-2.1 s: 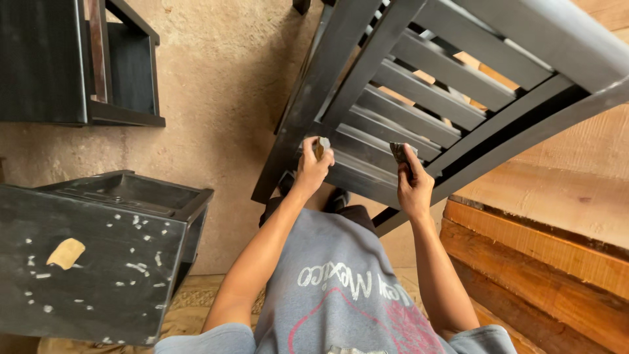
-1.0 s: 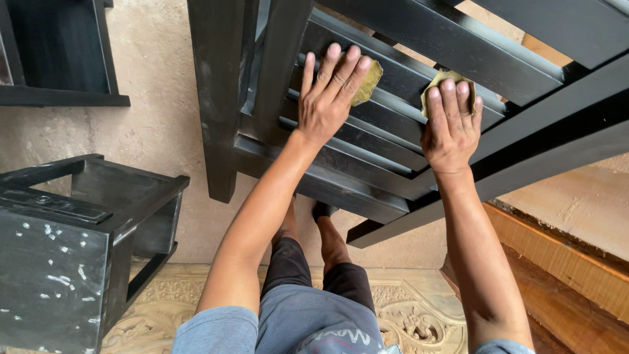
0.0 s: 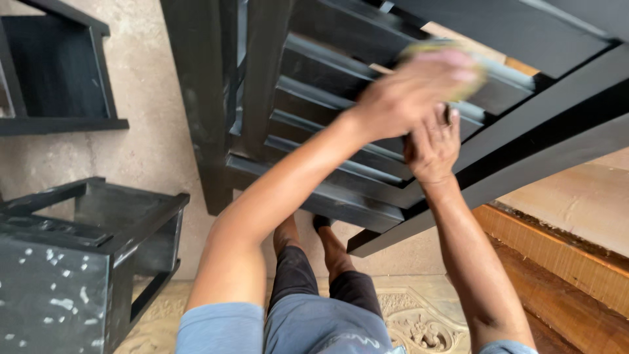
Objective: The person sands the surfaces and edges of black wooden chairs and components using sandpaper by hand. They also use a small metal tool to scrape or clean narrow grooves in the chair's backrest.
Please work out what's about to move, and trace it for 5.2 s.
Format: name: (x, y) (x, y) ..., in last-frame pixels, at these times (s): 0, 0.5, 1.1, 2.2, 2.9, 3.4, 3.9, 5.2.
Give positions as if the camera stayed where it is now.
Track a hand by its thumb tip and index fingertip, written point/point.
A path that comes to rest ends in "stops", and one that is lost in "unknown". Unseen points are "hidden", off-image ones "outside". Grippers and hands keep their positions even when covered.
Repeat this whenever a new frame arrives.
folded yellow-gray sandpaper: (444, 67) (476, 71) (474, 74) (324, 121) outside outside outside hidden
folded yellow-gray sandpaper: (442, 112) (451, 118) (449, 124) (401, 129) (192, 260) hidden hidden hidden
left hand: (429, 77)/(460, 65) (439, 86)/(475, 78) (460, 93)/(495, 82) (309, 124)/(317, 106) outside outside outside outside
right hand: (413, 123)/(410, 104) (423, 126)/(425, 103) (424, 132)/(425, 110) (390, 148)/(398, 123) (192, 275)/(193, 242) (216, 270)/(239, 246) (196, 288)/(223, 273) (233, 310)/(254, 297)

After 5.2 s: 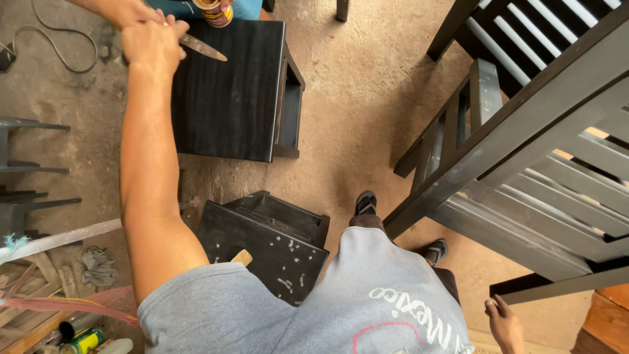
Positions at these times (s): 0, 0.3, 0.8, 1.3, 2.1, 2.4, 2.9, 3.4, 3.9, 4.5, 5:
folded yellow-gray sandpaper: hidden (240, 104) (255, 217) (276, 240) (380, 219) (411, 202) (462, 173) (513, 145) stops
small metal knife: (197, 45) (229, 44) (204, 66) (210, 67) (515, 210) (583, 187) (588, 139) (579, 142) (573, 138) stops
left hand: (170, 30)/(171, 23) (247, 64)/(242, 72) (247, 193)/(245, 184) (272, 216)/(271, 211) (400, 213)/(396, 193) (461, 189)/(473, 161) (519, 154)/(536, 122) (515, 149)/(525, 123) stops
right hand: (484, 293)/(493, 288) (423, 198)/(430, 169) (223, 59)/(209, 52) (215, 76)/(223, 72) (511, 227)/(519, 215) (572, 194)/(592, 185) (577, 153)/(592, 143) (568, 156)/(585, 147) (562, 151)/(578, 141) (565, 151)/(585, 138) (562, 148)/(581, 137)

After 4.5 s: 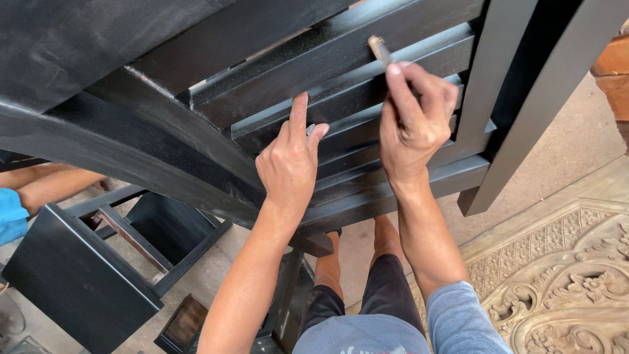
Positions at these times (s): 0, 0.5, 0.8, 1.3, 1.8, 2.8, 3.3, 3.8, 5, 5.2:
folded yellow-gray sandpaper: (311, 130) (310, 130) (310, 131) (313, 132) (328, 315) (120, 319) (107, 317) (91, 314) (358, 274) (372, 261)
small metal knife: (385, 59) (378, 60) (389, 54) (364, 88) (339, 329) outside outside outside hidden hidden
left hand: (327, 129)/(298, 92) (327, 127)/(299, 92) (327, 129)/(298, 93) (327, 127)/(299, 91) (347, 299)/(342, 275) (89, 312)/(97, 305) unknown
right hand: (393, 90)/(391, 66) (387, 88)/(384, 67) (389, 86)/(386, 63) (385, 105)/(379, 85) (357, 267)/(356, 259) (471, 323)/(479, 309) (467, 299)/(475, 288) (468, 294)/(476, 283) (373, 265)/(377, 258) (386, 239)/(391, 237)

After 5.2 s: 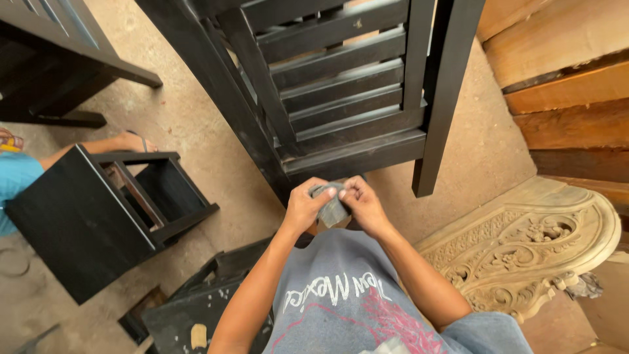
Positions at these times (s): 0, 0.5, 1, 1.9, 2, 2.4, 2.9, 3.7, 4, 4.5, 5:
folded yellow-gray sandpaper: (331, 206) (326, 198) (274, 99) (248, 77) (248, 79) (246, 81) (247, 84) (241, 79) (243, 79) (257, 88) (250, 94)
folded yellow-gray sandpaper: hidden hidden (412, 62) (330, 42) (366, 34) (321, 51) (334, 41) (362, 25) (288, 64) (303, 72) (306, 29)
left hand: (334, 190)/(332, 188) (325, 186)/(318, 186) (278, 87)/(269, 87) (250, 65)/(227, 48) (249, 67)/(225, 50) (248, 67)/(223, 50) (248, 70)/(223, 53) (243, 66)/(216, 48) (252, 67)/(215, 50) (267, 82)/(233, 57) (259, 84)/(227, 64)
right hand: (341, 193)/(345, 192) (333, 190)/(325, 186) (410, 69)/(409, 52) (324, 60)/(316, 40) (351, 48)/(363, 25) (309, 65)/(308, 44) (324, 58)/(326, 36) (350, 43)/(351, 17) (299, 84)/(289, 68) (286, 90)/(282, 72) (296, 58)/(285, 36)

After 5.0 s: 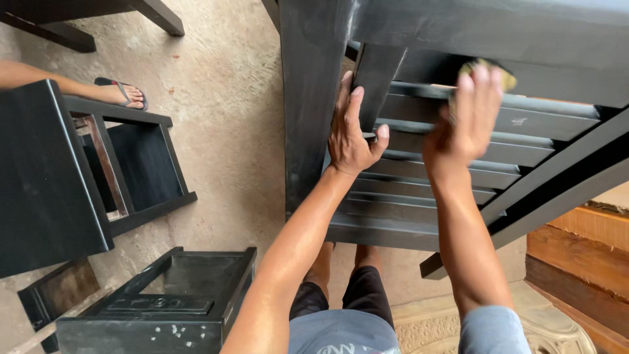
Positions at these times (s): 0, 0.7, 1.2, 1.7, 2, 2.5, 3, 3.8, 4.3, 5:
folded yellow-gray sandpaper: (369, 136) (369, 121) (367, 124) (370, 113) hidden hidden hidden hidden hidden hidden
folded yellow-gray sandpaper: (487, 76) (482, 57) (595, 57) outside outside outside (545, 159) (528, 176) (493, 181) (522, 184)
left hand: (384, 124)/(354, 88) (384, 112)/(354, 79) (381, 112)/(350, 81) (385, 99)/(350, 74) (468, 126)/(482, 98) (480, 115)/(506, 97) (485, 109)/(520, 91) (496, 96)/(525, 80) (505, 131)/(529, 121) (481, 168)/(494, 161)
right hand: (443, 103)/(453, 77) (450, 79)/(459, 44) (542, 76)/(559, 41) (627, 32)/outside outside outside (535, 140)/(559, 132) (507, 165)/(529, 164) (475, 175)/(494, 170) (515, 170)/(535, 172)

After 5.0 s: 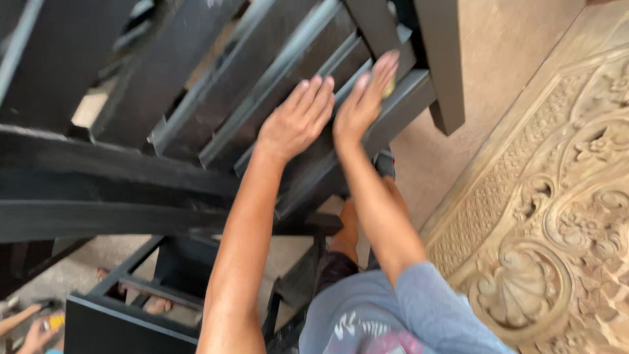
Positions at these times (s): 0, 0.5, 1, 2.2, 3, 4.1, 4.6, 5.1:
folded yellow-gray sandpaper: hidden hidden hidden (304, 193) (223, 194) (195, 228) hidden hidden
folded yellow-gray sandpaper: (387, 83) (376, 91) (364, 99) (335, 166) (311, 203) (319, 165) (324, 172) (316, 176)
left hand: (324, 112)/(329, 95) (326, 113)/(332, 91) (318, 113)/(323, 93) (301, 194)/(293, 174) (237, 184)/(215, 194) (207, 229)/(193, 235) unknown
right hand: (368, 76)/(390, 58) (395, 68)/(415, 48) (342, 121)/(361, 100) (341, 154)/(339, 156) (315, 214)/(309, 196) (327, 176)/(318, 159) (330, 183)/(323, 165) (323, 186)/(314, 169)

